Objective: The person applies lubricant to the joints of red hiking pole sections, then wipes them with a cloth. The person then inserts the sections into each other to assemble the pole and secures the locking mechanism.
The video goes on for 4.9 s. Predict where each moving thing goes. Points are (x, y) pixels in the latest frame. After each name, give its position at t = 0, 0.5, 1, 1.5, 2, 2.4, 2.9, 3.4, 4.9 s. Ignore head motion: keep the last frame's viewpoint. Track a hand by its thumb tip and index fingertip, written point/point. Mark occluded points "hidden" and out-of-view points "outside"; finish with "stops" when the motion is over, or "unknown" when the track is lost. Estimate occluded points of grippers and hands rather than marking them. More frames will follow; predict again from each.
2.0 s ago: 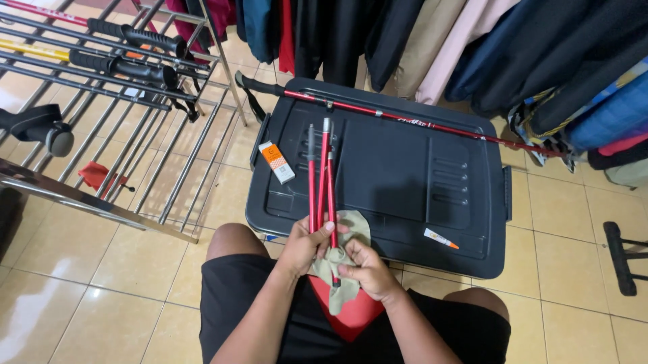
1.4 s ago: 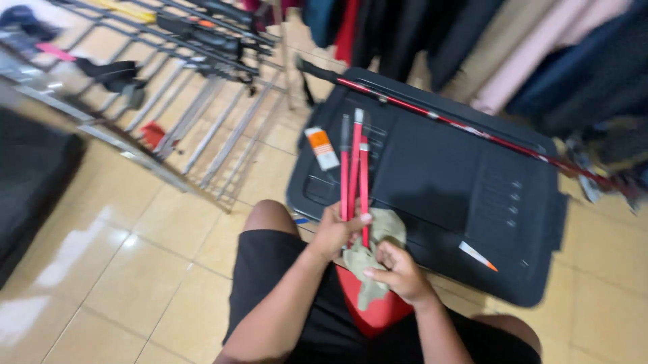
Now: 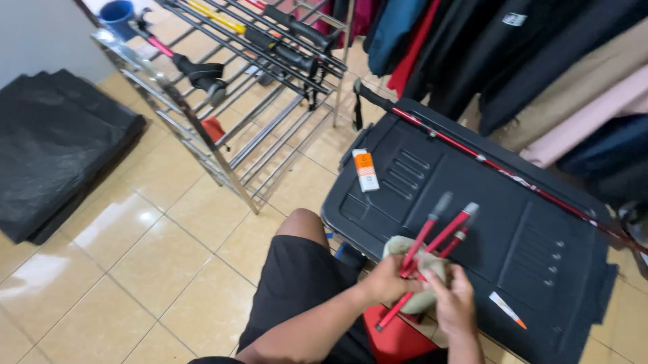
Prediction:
folded red pole sections: (420, 255) (424, 261) (420, 246) (406, 229) (405, 226) stops
long red hiking pole with black grip: (486, 162) (486, 162) (486, 162) (486, 162) (486, 162) (487, 165) (475, 177) (473, 179) (477, 202)
left hand: (428, 288)/(419, 279) (425, 283)/(417, 284) (424, 270)/(421, 267) (414, 249)/(406, 244) (417, 245)/(406, 236) (418, 243)/(407, 237) (419, 242)/(408, 234) (419, 243)/(409, 234) (424, 241)/(405, 222)
right hand: (432, 271)/(440, 269) (430, 271)/(440, 272) (424, 266)/(431, 264) (447, 264)/(460, 258) (446, 201)/(455, 194) (465, 165)/(473, 150) (464, 176)/(468, 172) (468, 185)/(461, 175) (476, 188)/(471, 186)

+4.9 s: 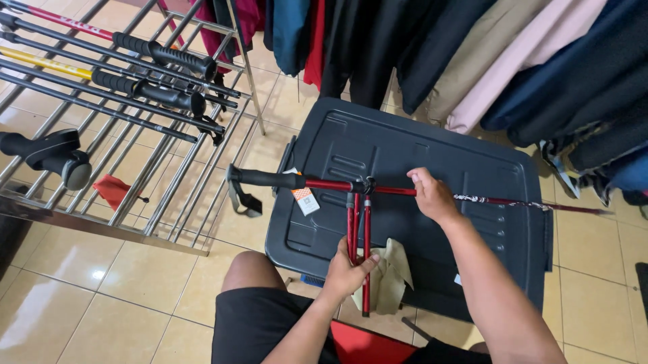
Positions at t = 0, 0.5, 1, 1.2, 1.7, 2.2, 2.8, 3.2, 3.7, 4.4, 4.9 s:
long red hiking pole with black grip: (419, 192) (418, 205) (417, 240) (423, 250) (425, 258) (434, 268) (454, 237) (477, 247) (479, 244) (467, 241) (484, 252)
left hand: (377, 256)/(355, 236) (363, 255)/(344, 232) (351, 248)/(349, 234) (359, 260)/(356, 241) (371, 267)/(354, 265) (365, 285)/(345, 281) (381, 293)/(367, 279) (400, 301)/(393, 300) (402, 302)/(403, 312) (403, 310)/(390, 304) (407, 307)/(402, 325)
right hand: (415, 178)/(410, 176) (415, 189)/(407, 184) (400, 240)/(401, 215) (369, 270)/(371, 239) (368, 282)/(368, 257) (366, 288)/(365, 263) (398, 272)/(407, 263) (413, 277)/(406, 305) (423, 282)/(407, 272) (416, 275)/(416, 306) (418, 279)/(408, 275)

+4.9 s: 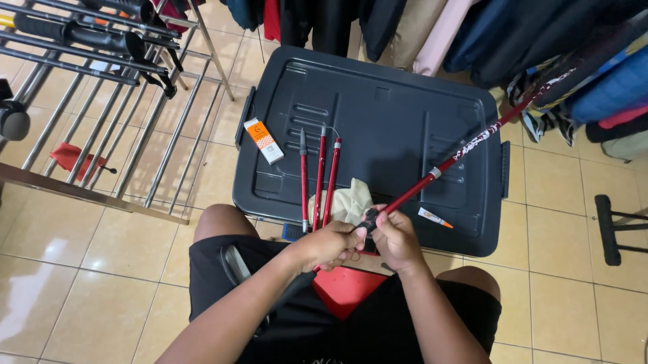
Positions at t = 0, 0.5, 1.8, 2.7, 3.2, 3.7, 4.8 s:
long red hiking pole with black grip: (434, 173) (427, 173) (429, 170) (445, 171) (441, 168) (436, 169) (439, 160)
left hand: (366, 232)/(363, 249) (367, 241)/(350, 242) (364, 236)/(351, 235) (363, 238)/(351, 237) (353, 225)/(355, 242) (355, 228)/(353, 240) (362, 242)/(357, 241)
right hand: (380, 210)/(371, 209) (368, 204)/(369, 217) (374, 211)/(371, 216) (379, 217)/(375, 206) (385, 208)/(374, 214) (376, 205)/(374, 219) (377, 213)/(373, 212)

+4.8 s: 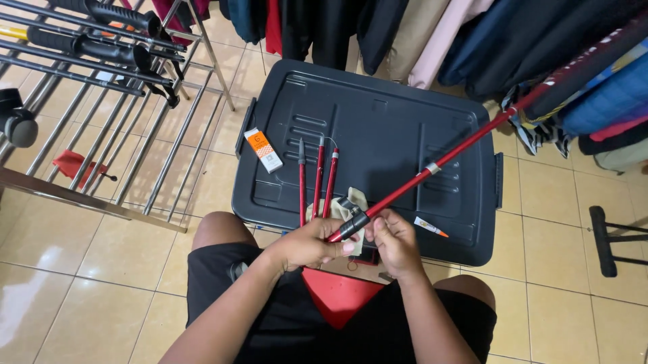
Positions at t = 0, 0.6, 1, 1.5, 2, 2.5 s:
long red hiking pole with black grip: (432, 169) (432, 182) (431, 181) (428, 175) (422, 187) (426, 179)
left hand: (358, 248)/(353, 247) (360, 244)/(353, 238) (365, 247)/(349, 242) (361, 240)/(350, 234) (353, 241)/(354, 211) (357, 235)/(355, 209)

